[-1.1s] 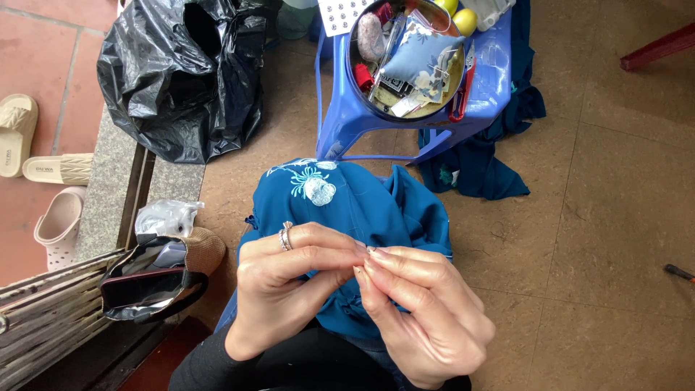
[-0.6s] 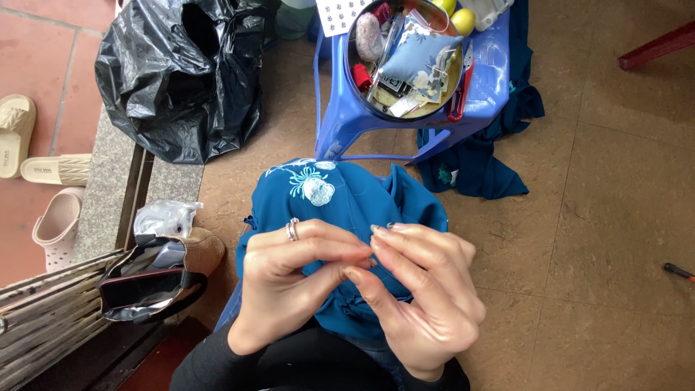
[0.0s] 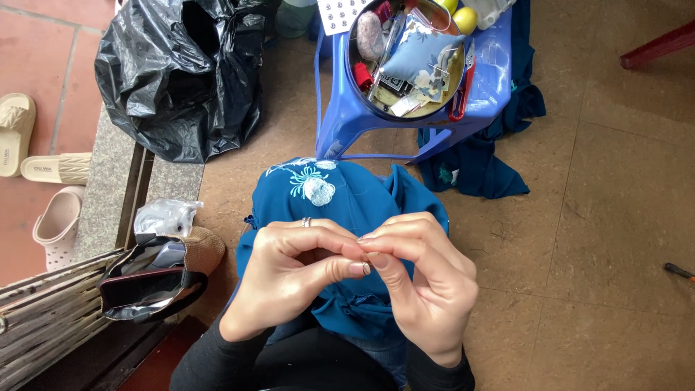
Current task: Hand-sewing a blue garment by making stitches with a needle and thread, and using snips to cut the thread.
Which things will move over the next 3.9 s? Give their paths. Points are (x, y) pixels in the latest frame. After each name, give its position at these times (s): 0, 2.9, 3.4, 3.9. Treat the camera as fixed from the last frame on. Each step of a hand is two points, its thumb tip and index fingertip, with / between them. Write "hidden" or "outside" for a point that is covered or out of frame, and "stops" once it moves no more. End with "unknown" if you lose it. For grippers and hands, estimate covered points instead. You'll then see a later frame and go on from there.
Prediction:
sewing needle with blue thread: (363, 248) (478, 234) (441, 255) (421, 249)
right hand: (359, 256)/(365, 249) (480, 226)/(480, 228) (458, 261)/(453, 258) (431, 247)/(428, 251)

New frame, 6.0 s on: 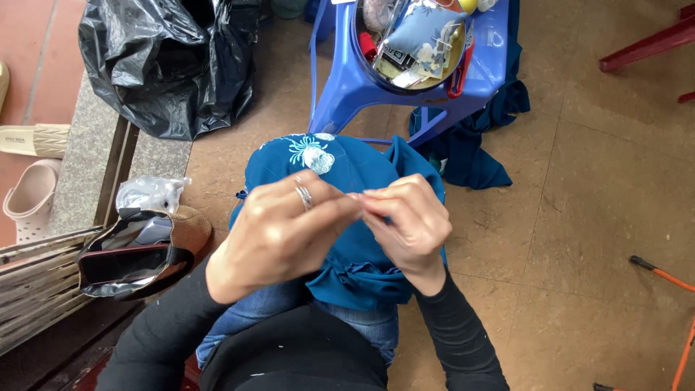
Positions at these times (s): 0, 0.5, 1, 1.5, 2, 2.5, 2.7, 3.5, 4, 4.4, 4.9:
blue embroidered garment: (347, 187) (347, 187) (347, 187) (347, 187) (347, 187) (347, 187) (319, 206) (292, 204) (270, 206) stops
sewing needle with blue thread: (359, 200) (356, 218) (353, 235) (422, 269) (343, 159) (349, 194) (351, 208) (359, 264) (334, 257) (334, 260) (356, 261)
left hand: (350, 197)/(361, 206) (335, 172)/(337, 183) (332, 147)/(342, 152) (419, 268)/(412, 218) (330, 154)/(331, 150) (315, 248)/(325, 233) (318, 245)/(325, 224) (327, 275)/(322, 245) stops
right hand: (353, 192)/(358, 196) (349, 212)/(368, 228) (350, 227)/(368, 248) (427, 265)/(428, 254) unknown

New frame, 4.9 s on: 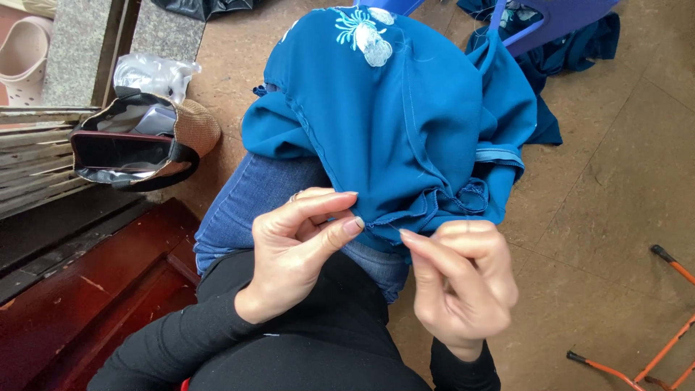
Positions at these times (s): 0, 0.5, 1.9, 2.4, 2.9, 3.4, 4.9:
blue embroidered garment: (388, 125) (386, 126) (400, 126) (390, 135) (399, 141) (371, 130) (372, 118)
sewing needle with blue thread: (395, 230) (376, 227) (372, 224) (373, 226) (374, 228) (375, 230) (372, 239)
left hand: (358, 234)/(352, 201) (360, 235)/(353, 204) (368, 228)/(361, 194) (364, 223)/(357, 185) (369, 221)/(358, 183) (360, 242)/(356, 202) (360, 244)/(359, 202)
right hand: (403, 239)/(406, 236) (386, 239)/(386, 229) (369, 235)/(365, 229) unknown

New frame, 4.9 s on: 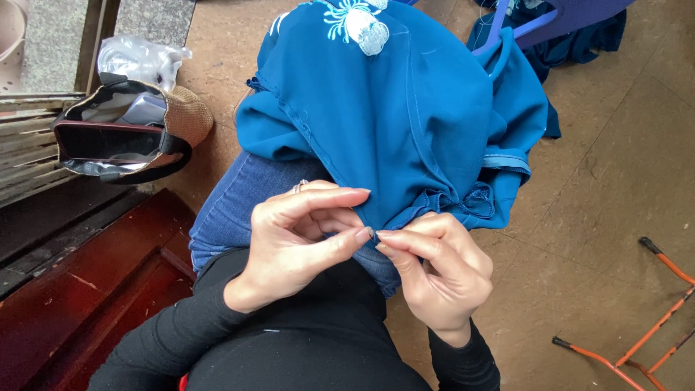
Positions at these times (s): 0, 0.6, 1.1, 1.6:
left hand: (363, 240)/(363, 198) (362, 248)/(358, 194) (353, 232)/(347, 205) (352, 238)/(350, 196)

